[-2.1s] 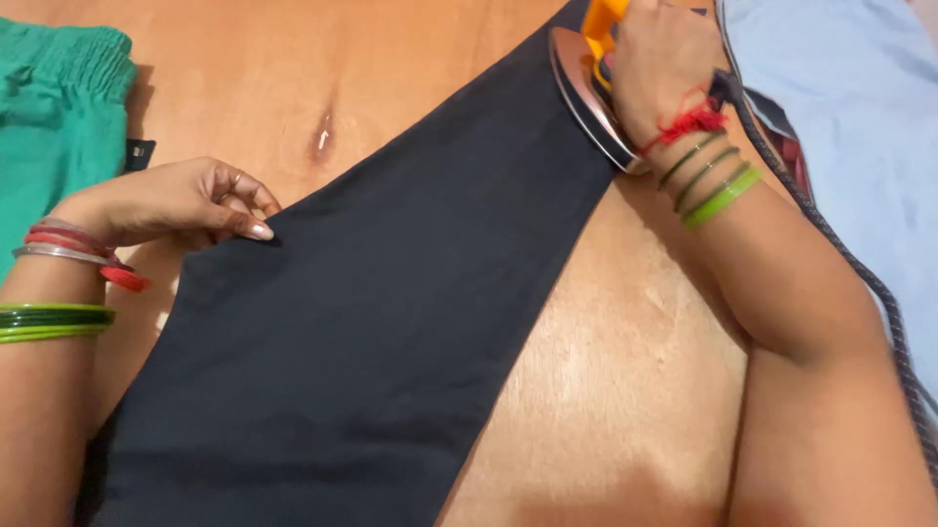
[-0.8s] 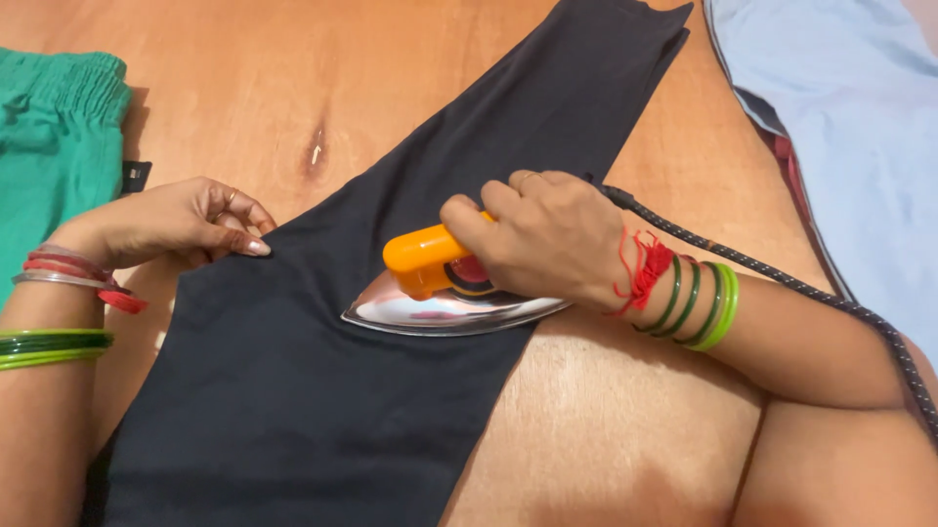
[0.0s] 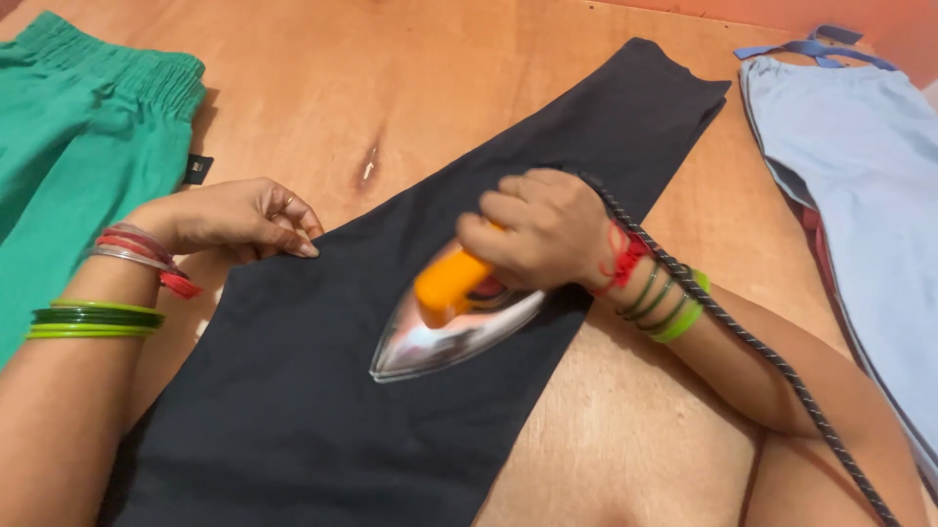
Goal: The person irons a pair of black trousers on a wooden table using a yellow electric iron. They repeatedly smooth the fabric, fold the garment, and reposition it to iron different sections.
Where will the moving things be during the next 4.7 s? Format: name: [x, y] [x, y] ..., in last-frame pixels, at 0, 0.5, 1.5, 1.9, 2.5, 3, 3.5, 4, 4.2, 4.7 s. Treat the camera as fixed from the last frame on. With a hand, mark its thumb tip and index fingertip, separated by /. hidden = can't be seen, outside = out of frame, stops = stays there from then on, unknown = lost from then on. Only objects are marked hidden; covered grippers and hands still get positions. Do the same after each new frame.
yellow electric iron: [457, 305] [463, 324] [695, 119] [680, 123] [532, 222] [439, 276] [623, 116] [715, 133] [682, 144] [623, 125]
black trousers: [359, 344] [365, 338] [389, 342] [394, 339] [395, 345] [388, 352] [396, 333] stops
right hand: [478, 249]/[478, 226] [469, 279]/[491, 259] [738, 79]/[762, 58] [720, 100]/[731, 81] [546, 204]/[559, 162] [456, 230]/[466, 209] [657, 81]/[673, 70] [732, 106]/[774, 89] [709, 120]/[739, 97] [648, 92]/[668, 75]

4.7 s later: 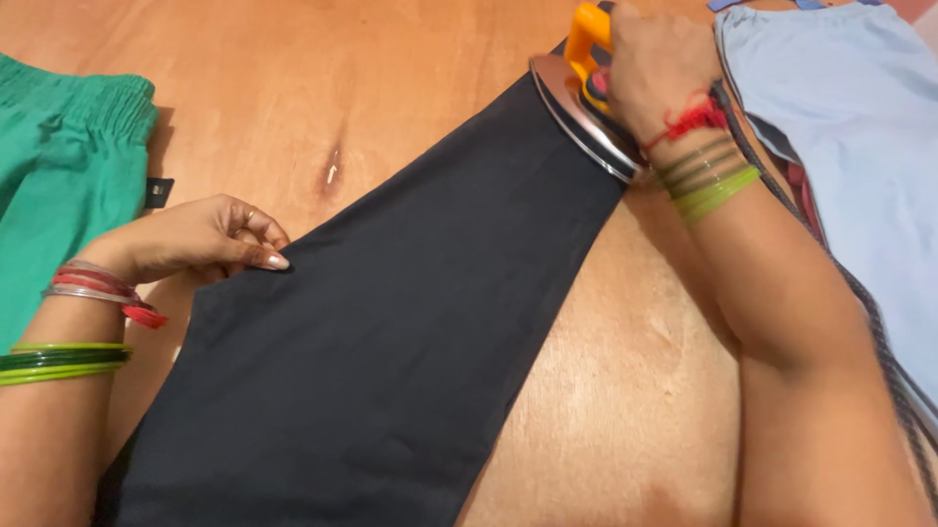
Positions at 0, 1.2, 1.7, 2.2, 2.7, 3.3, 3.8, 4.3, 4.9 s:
yellow electric iron: [589, 95] [530, 150] [474, 163] [460, 230] [442, 308] [446, 339] [456, 332] [564, 117] [638, 70]
black trousers: [374, 329] [374, 287] [374, 287] [374, 287] [371, 369] [351, 345] [346, 355] [393, 341] [401, 336]
left hand: [289, 264]/[278, 266] [504, 426]/[529, 320] [502, 427]/[525, 327] [342, 162]/[364, 152] [343, 207]/[350, 199] [340, 217]/[345, 230] [347, 249]/[342, 232] [338, 222]/[331, 220] [354, 220]/[334, 226]
right hand: [611, 58]/[628, 37] [535, 112]/[563, 83] [478, 127]/[507, 94] [472, 177]/[493, 164] [440, 253]/[449, 246] [431, 288]/[450, 284] [459, 291]/[469, 268] [575, 88]/[596, 60] [676, 6]/[680, 7]

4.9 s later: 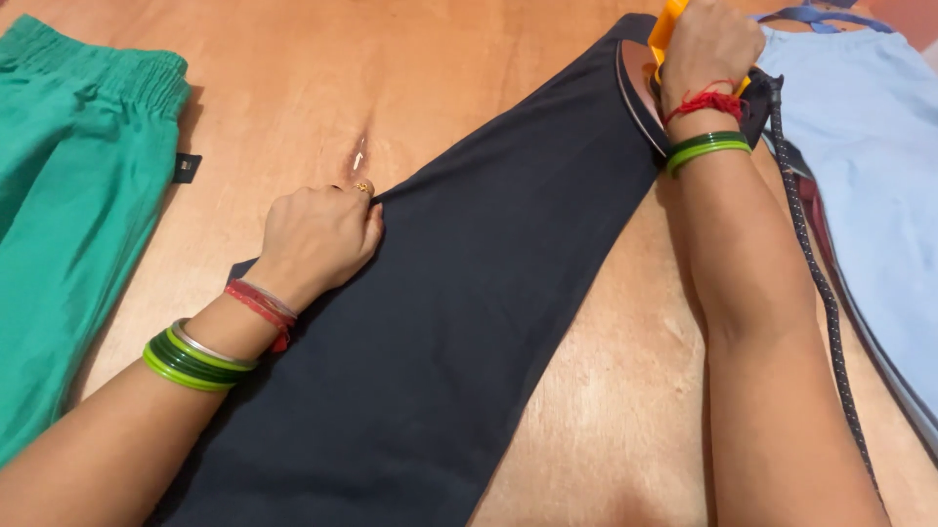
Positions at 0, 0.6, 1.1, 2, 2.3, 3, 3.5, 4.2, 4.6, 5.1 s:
yellow electric iron: [657, 81] [667, 120] [694, 261] [633, 464] stops
black trousers: [418, 322] [406, 337] [387, 356] [389, 448] [356, 475] [288, 86] [356, 242] [346, 226] [410, 239] [386, 274]
left hand: [378, 206]/[357, 211] [376, 208]/[352, 207] [365, 207]/[339, 177] [432, 328]/[417, 338] [240, 427]/[196, 363] [261, 371]/[213, 324] [291, 331]/[274, 284] [330, 299]/[311, 293] [405, 369]/[400, 346] [181, 295]/[161, 260]
right hand: [699, 21]/[703, 22] [690, 83]/[722, 59] [722, 240]/[753, 216] [631, 122]/[609, 114] [737, 95]/[731, 92] outside [652, 142]/[654, 100] [620, 142]/[621, 124] [654, 118]/[643, 106] [668, 437]/[567, 342]

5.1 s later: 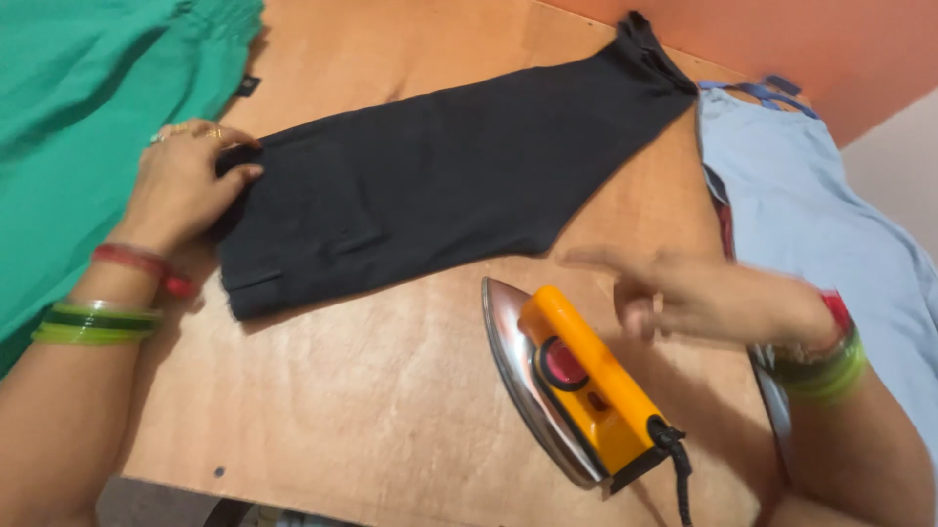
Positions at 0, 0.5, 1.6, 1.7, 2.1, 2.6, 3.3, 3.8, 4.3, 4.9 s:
yellow electric iron: [579, 384] [538, 300] [289, 154] [300, 165] [331, 166] [386, 238] [436, 210] [456, 198] [569, 178] [432, 226]
black trousers: [447, 176] [387, 173] [418, 146] [431, 137] [423, 130] [416, 176] stops
left hand: [261, 173]/[251, 143] [244, 155]/[234, 134] [234, 158]/[222, 123] [231, 157]/[216, 121] [228, 155]/[227, 133] [311, 204]/[310, 160] [343, 221]/[321, 157] [338, 219]/[313, 158] [339, 213]/[346, 170] [320, 193]/[336, 172]
right hand: [625, 321]/[565, 255] [528, 300]/[464, 207] [270, 118]/[243, 51] [281, 128]/[251, 64] [316, 133]/[285, 64] [377, 197]/[357, 133] [428, 178]/[403, 115] [452, 170]/[439, 123] [569, 150]/[583, 137] [424, 194]/[443, 174]

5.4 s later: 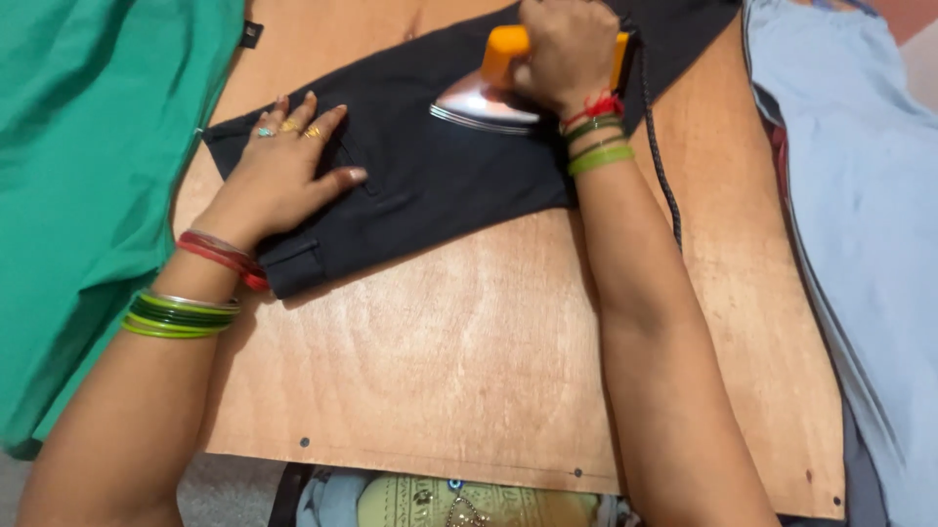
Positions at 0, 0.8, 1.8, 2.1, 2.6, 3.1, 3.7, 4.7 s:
yellow electric iron: [516, 85] [493, 47] [560, 177] [606, 132] [543, 129] [658, 109] [571, 22] [462, 69]
black trousers: [454, 154] [454, 154] [454, 154] [454, 154] [482, 114] [471, 175] [457, 181] [457, 181]
left hand: [360, 174]/[344, 111] [372, 207]/[354, 117] [364, 204]/[356, 124] [369, 201]/[356, 124] [371, 221]/[362, 134] [349, 276]/[331, 192] [442, 137]/[416, 44] [445, 144]/[425, 16]
right hand: [523, 52]/[533, 35] [490, 6]/outside [555, 130]/[579, 124] [597, 104]/[614, 84] [542, 95]/[569, 73] [668, 86]/[687, 61] [567, 3]/outside [459, 15]/[499, 5]

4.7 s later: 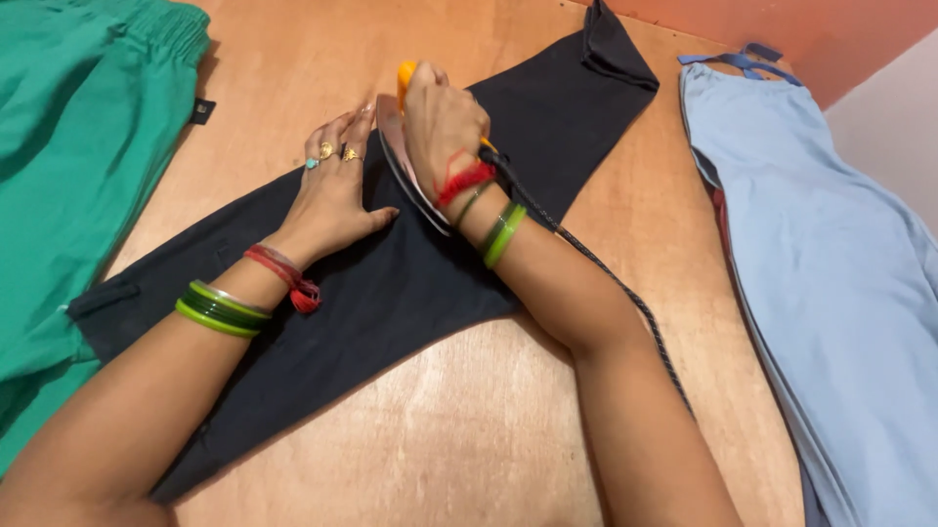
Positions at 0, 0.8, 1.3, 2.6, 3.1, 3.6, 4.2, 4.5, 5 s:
yellow electric iron: [410, 146] [462, 142] [505, 110] [560, 237] [588, 162] [644, 117] [637, 126] [635, 81] [606, 90]
black trousers: [410, 263] [410, 263] [410, 263] [390, 324] [417, 304] [439, 304] stops
left hand: [395, 217]/[368, 104] [379, 209]/[392, 164] [400, 220]/[397, 172] [372, 320]/[379, 260] [497, 230]/[494, 177] [506, 228]/[503, 178] [512, 239]/[512, 186] [519, 263]/[522, 205] [528, 286]/[541, 232]
right hand: [405, 98]/[441, 90] [459, 119]/[495, 93] [521, 68]/[541, 58] [586, 211]/[609, 191] [596, 140]/[637, 111] [682, 76]/[681, 82] [675, 117]/[678, 70] [667, 67]/[674, 28] [645, 71]/[640, 37]

